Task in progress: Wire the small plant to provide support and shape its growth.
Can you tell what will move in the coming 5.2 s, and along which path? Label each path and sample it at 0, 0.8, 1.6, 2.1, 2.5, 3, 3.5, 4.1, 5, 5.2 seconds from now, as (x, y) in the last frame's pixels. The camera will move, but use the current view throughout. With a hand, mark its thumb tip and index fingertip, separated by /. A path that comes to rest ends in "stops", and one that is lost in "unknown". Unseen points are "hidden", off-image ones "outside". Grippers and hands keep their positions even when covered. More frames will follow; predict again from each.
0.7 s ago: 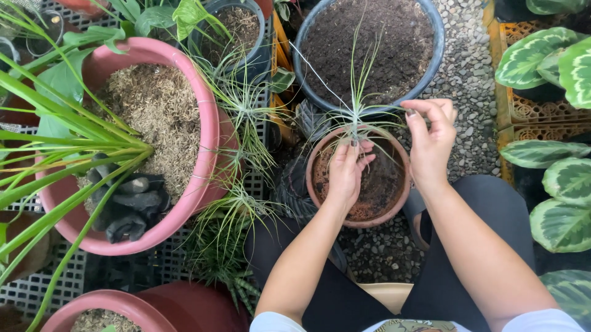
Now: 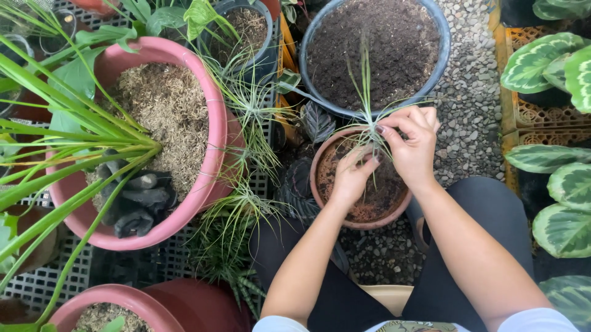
small spiky air plant: (372, 129) (363, 134) (385, 125) (367, 134) (358, 146) (359, 149) (359, 149) (369, 154) (380, 167) (381, 168)
thin pale wire: (330, 106) (324, 121) (344, 96) (322, 108) (325, 111) (345, 98) (351, 102) (379, 149) hidden hidden
left hand: (380, 157)/(376, 147) (359, 140)/(355, 132) (378, 165)/(375, 163) (327, 128)/(325, 116) (351, 131)/(339, 112) (347, 134)/(346, 111) (347, 136)/(349, 113) (361, 146)/(361, 144) (371, 154)/(375, 151) (372, 154)/(373, 153)
right hand: (379, 125)/(380, 125) (371, 134)/(372, 136) (391, 121)/(394, 125) (374, 133)/(375, 137) (363, 146)/(365, 148) (363, 150)/(366, 152) (364, 148)/(366, 148) (403, 145)/(395, 146) (378, 136)/(378, 135) (378, 138)/(376, 121)

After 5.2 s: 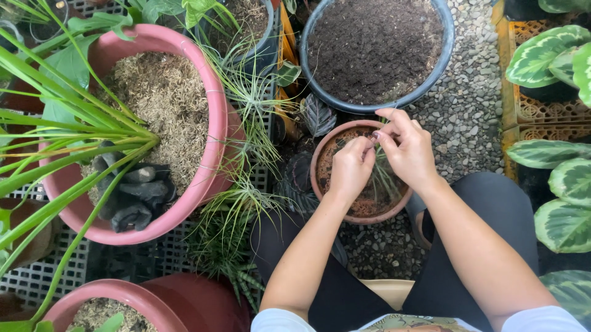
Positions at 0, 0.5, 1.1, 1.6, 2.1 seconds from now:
right hand: (376, 133)/(375, 116) (374, 134)/(367, 115) (383, 128)/(375, 109) (380, 127)/(373, 109) (382, 131)/(366, 124)

